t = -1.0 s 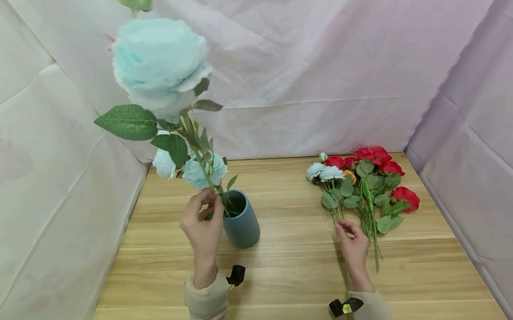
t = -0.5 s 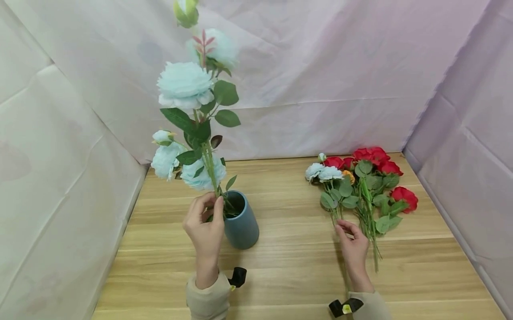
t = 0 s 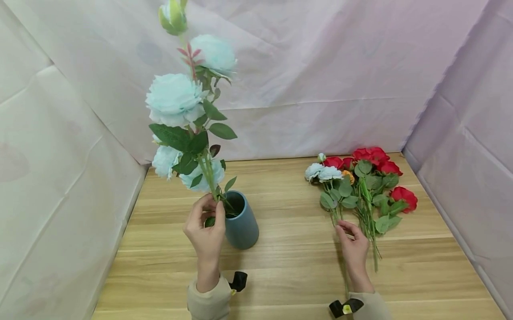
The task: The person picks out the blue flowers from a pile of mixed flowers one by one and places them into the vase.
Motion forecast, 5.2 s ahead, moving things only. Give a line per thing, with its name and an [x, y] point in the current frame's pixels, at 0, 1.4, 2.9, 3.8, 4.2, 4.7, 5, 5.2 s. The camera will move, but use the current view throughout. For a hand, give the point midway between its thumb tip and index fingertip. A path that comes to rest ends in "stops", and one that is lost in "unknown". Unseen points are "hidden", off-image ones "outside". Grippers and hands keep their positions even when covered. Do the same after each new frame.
light blue flower stem with two blooms and a bud: [191, 117] [246, 171] stops
light blue flower stem with two blooms and a bud: [330, 188] [330, 188] [330, 188] [333, 177] [330, 172] [328, 168] [326, 165] [325, 164]
left hand: [217, 201] [217, 209] [218, 212] [221, 221] [247, 229] [273, 234] [282, 233] [285, 234]
right hand: [340, 225] [342, 229] [341, 226] [342, 217] [339, 215] [336, 213] [333, 212] [331, 212]

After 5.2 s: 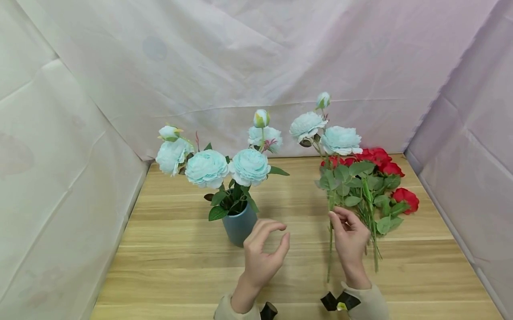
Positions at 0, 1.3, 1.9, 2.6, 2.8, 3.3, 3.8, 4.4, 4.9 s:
light blue flower stem with two blooms and a bud: [328, 164] [331, 167] [324, 169] [319, 175] [322, 176] [321, 177] [315, 174] [282, 155] [220, 127]
left hand: [287, 232] [315, 240] [318, 241] [315, 241] [315, 242] [315, 242] [308, 239] [286, 226] [249, 211]
right hand: [334, 212] [329, 221] [321, 224] [317, 226] [316, 227] [317, 227] [317, 225] [322, 228] [323, 229]

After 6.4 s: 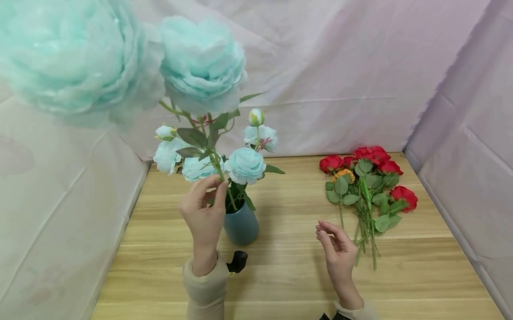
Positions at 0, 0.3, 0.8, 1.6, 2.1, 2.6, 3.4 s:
light blue flower stem with two blooms and a bud: [188, 112] [192, 123] [188, 139] [181, 152] [175, 185] [186, 189] [205, 206]
left hand: [224, 181] [225, 187] [225, 195] [226, 202] [218, 209] [222, 214] [212, 216]
right hand: [322, 229] [322, 229] [320, 231] [289, 228] [269, 224] [253, 223] [252, 222]

